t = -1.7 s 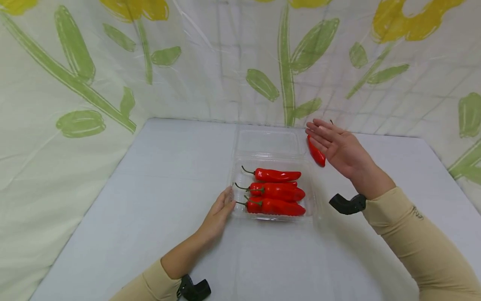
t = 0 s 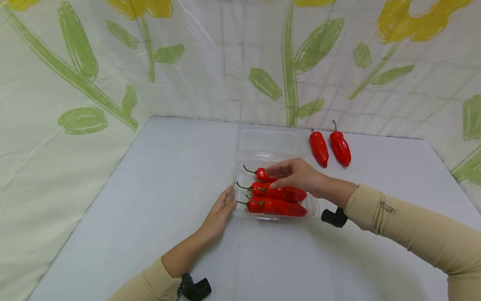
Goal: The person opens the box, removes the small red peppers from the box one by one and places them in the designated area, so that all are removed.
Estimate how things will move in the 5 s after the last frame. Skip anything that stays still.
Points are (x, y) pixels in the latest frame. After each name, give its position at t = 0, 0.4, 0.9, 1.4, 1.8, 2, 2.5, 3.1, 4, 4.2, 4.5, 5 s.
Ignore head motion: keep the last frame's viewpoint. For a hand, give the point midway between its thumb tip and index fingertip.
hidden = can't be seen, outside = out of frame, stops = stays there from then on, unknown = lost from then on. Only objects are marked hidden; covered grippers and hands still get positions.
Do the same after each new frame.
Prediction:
red pepper: (284, 194) (284, 194) (284, 194) (279, 191) (279, 191) (279, 190) (278, 185) (283, 182) (314, 158) (324, 154) (339, 152) (352, 148)
right hand: (266, 178) (268, 183) (270, 186) (271, 189) (273, 193) (274, 191) (271, 187) (273, 181) (308, 150) (320, 145) (335, 141) (349, 135)

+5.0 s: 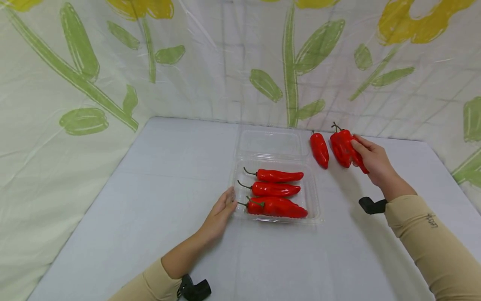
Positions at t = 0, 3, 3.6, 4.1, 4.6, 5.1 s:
red pepper: (352, 150) hidden (362, 154) stops

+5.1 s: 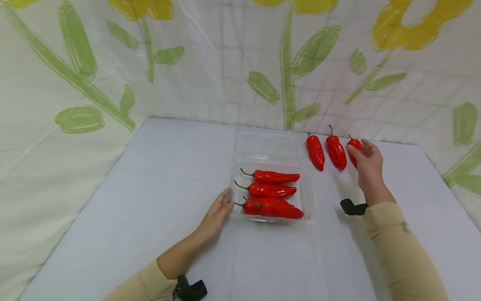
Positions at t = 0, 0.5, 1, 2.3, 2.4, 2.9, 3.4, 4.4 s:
red pepper: (281, 209) (281, 209) (281, 209) (281, 209) (281, 209) (275, 208) (273, 208) (269, 196)
right hand: (354, 140) (320, 141) (296, 151) (264, 201) (264, 202) (270, 207) (268, 210) (262, 195)

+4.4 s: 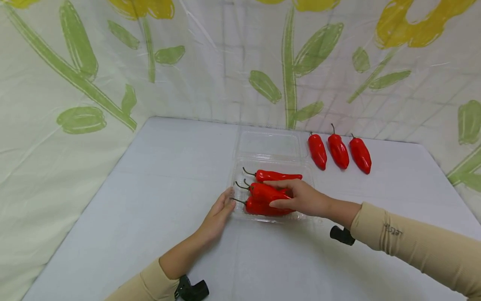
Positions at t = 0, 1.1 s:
red pepper: (271, 196) (298, 174)
right hand: (264, 194) (296, 173)

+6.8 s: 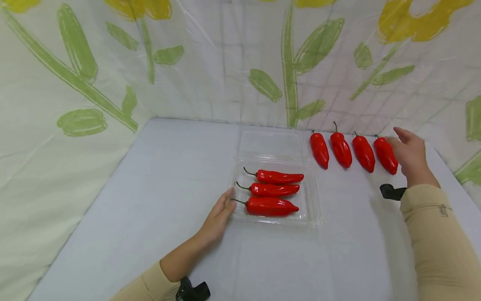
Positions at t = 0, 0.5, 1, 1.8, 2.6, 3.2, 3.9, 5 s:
right hand: (391, 129) (361, 128) (339, 138) (296, 162) (270, 181) (260, 201) (256, 211) (257, 207)

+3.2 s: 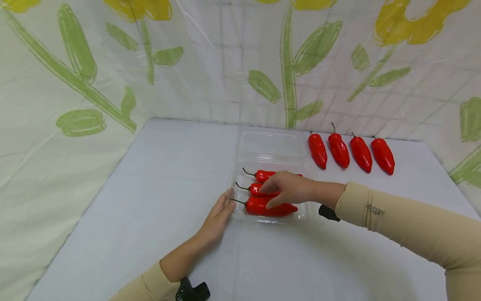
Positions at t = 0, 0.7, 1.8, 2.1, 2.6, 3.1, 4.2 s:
red pepper: (269, 207) (265, 208) (265, 205) (273, 194) (301, 185) (319, 174) (339, 183)
right hand: (260, 201) (256, 211) (256, 207) (263, 194) (288, 176) (311, 164) (336, 171)

